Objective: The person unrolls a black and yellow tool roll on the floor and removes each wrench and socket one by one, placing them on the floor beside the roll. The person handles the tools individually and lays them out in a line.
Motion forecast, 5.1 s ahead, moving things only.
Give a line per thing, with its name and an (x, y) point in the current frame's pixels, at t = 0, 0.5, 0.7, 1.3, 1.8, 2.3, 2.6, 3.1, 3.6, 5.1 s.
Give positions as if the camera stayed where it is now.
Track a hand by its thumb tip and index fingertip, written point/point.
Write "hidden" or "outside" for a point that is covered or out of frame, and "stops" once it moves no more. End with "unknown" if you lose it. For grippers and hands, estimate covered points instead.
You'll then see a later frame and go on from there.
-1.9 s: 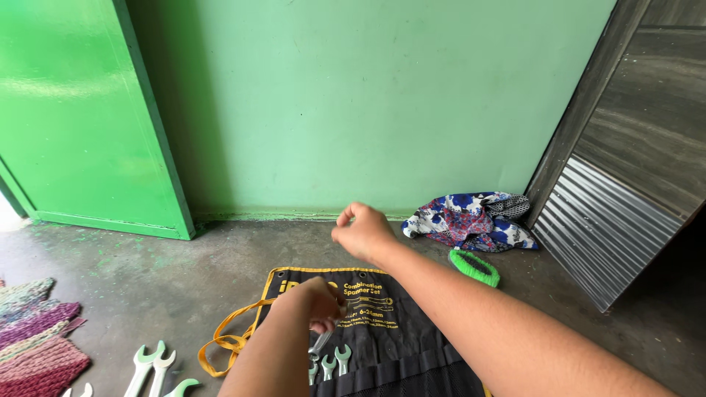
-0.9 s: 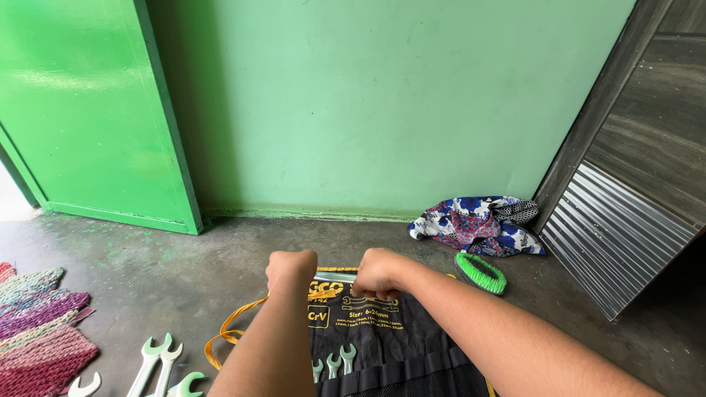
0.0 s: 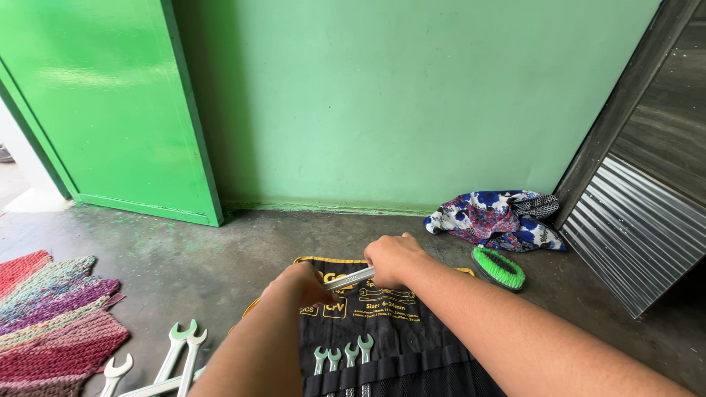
silver combination wrench: (349, 280) (311, 293) (268, 311) (196, 350) (144, 357) (144, 366) stops
left hand: (338, 305)/(321, 299) (290, 305)/(280, 322) (258, 321)/(255, 334) (200, 343)/(200, 356) (169, 359)/(170, 370) (171, 331)/(172, 341) (198, 316)/(197, 326) (284, 310)/(279, 319) (344, 325)/(341, 330) (351, 321)/(355, 333)
right hand: (383, 280)/(376, 272) (363, 275)/(352, 266) (348, 282)/(334, 271) (295, 312)/(290, 303) (272, 328)/(269, 315) (283, 330)/(280, 316) (309, 323)/(307, 310) (390, 330)/(388, 318) (394, 336)/(384, 330) (364, 338)/(369, 317)

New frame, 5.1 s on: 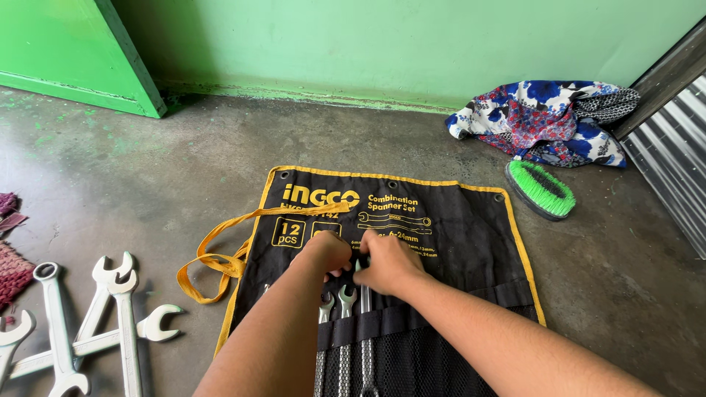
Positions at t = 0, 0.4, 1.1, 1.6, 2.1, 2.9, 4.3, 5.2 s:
silver combination wrench: (366, 325) (370, 308) (378, 268) (400, 219) (399, 161) (372, 192) outside outside
left hand: (345, 253)/(349, 266) (344, 257)/(348, 268) (343, 269)/(339, 262) (363, 273)/(354, 275) (354, 144)/(343, 153) (339, 49)/(336, 86) (34, 205)/(51, 198) (7, 389)/(28, 385)
right hand: (362, 278)/(368, 252) (360, 280)/(385, 290) (375, 236)/(390, 225) (416, 181)/(419, 186) (437, 163)/(436, 170) (340, 144)/(342, 151) (54, 214)/(71, 206) (74, 305)/(108, 292)

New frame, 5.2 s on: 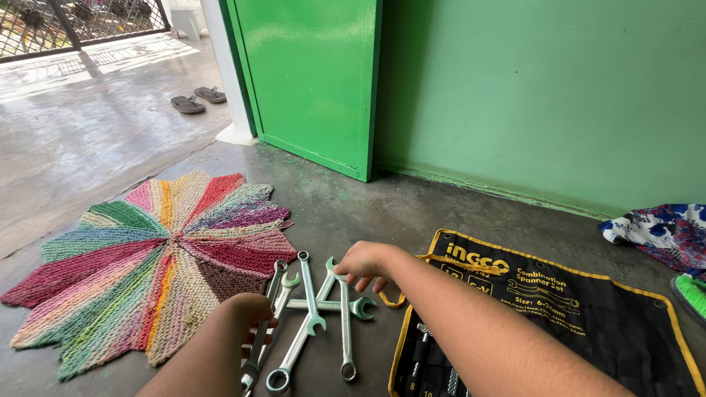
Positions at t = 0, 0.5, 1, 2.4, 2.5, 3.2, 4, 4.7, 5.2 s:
silver combination wrench: (265, 325) (291, 288) (312, 299) (329, 304) stops
silver combination wrench: (488, 374) (488, 374) (488, 374) (488, 374) (488, 374) (488, 374) (498, 354) (501, 344) (499, 340)
left hand: (268, 314)/(273, 317) (285, 313)/(281, 308) (298, 320)/(293, 311) (382, 282)/(381, 279) (393, 281)/(392, 276) (475, 340)/(475, 326) (487, 319)/(475, 307) (500, 308)/(489, 299) (496, 333)/(485, 316)
right hand: (336, 271)/(342, 272) (351, 287)/(360, 288) (372, 295)/(382, 296) (459, 331)/(464, 318) (473, 336)/(478, 323) (522, 349)/(508, 352) (516, 318)/(511, 308) (511, 297)/(507, 298) (511, 290)/(507, 296)

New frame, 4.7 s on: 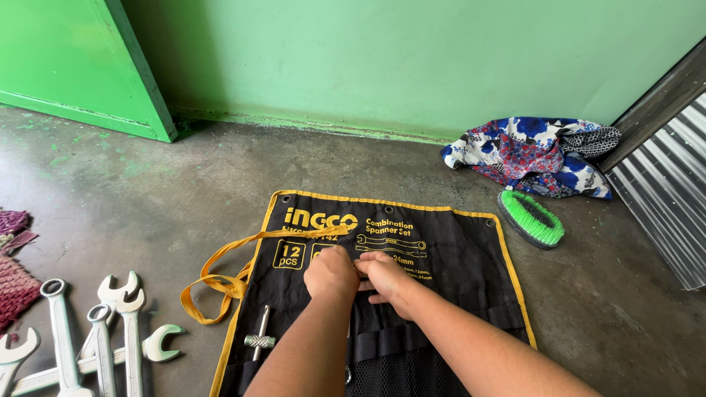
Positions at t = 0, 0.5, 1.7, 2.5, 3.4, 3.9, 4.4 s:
silver combination wrench: (349, 325) (346, 321) (342, 202) (335, 166) (319, 182) (255, 171) (187, 112)
left hand: (352, 272)/(341, 264) (350, 303)/(339, 285) (331, 171)/(329, 196) (325, 174)/(311, 188) (308, 119)/(294, 148) (193, 136)/(190, 157) (53, 101)/(90, 127)
right hand: (357, 262)/(358, 259) (357, 255)/(357, 258) (372, 250)/(371, 251) (351, 127)/(361, 143) (314, 218)/(320, 199) (298, 214)/(298, 198) (264, 94)/(263, 103)

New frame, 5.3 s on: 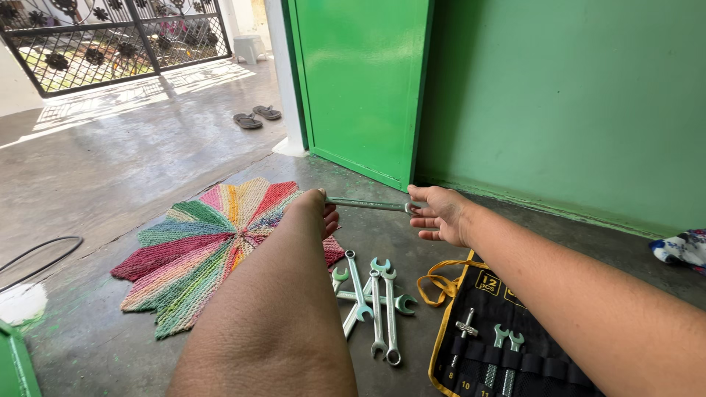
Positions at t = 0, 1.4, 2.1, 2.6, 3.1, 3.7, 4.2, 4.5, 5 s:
silver combination wrench: (367, 204) (324, 307) (332, 323) (338, 337) stops
silver combination wrench: (511, 368) (511, 368) (511, 368) (511, 368) (511, 368) (511, 368) (511, 368) (511, 368) (508, 384)
left hand: (320, 191)/(326, 203) (304, 320)/(301, 335) (381, 260)/(370, 266) (516, 261)/(498, 254) (527, 303)/(508, 288) (516, 364)/(499, 337) (515, 358)/(488, 321) (510, 365)/(492, 345) (495, 360)/(481, 357)
right hand: (410, 187)/(410, 201) (327, 275)/(352, 251) (418, 259)/(437, 243) (555, 286)/(566, 280) (606, 378)/(618, 361) (558, 374)/(568, 368) (536, 365)/(546, 359) (539, 379)/(547, 379) (514, 372)/(512, 363)

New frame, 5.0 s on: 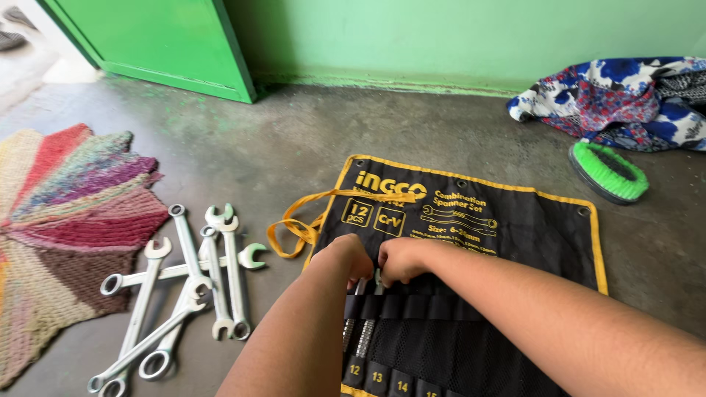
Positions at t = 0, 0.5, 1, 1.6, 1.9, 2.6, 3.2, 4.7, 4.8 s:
silver combination wrench: (371, 314) (380, 297) (384, 187) (336, 73) (338, 45) (334, 67) (338, 83) (184, 115) (185, 144)
left hand: (368, 279)/(355, 280) (363, 251)/(351, 254) (389, 178)/(377, 173) (342, 70)/(324, 107) (313, 86)/(290, 109) outside/(332, 2) outside (128, 121)/(134, 128) (130, 146)/(141, 156)
right hand: (386, 286)/(386, 274) (394, 252)/(399, 243) (398, 126)/(405, 124) (361, 92)/(352, 68) (392, 58)/(395, 55) (345, 66)/(363, 57) (329, 40)/(343, 33) (268, 90)/(273, 112) (258, 112)/(265, 136)

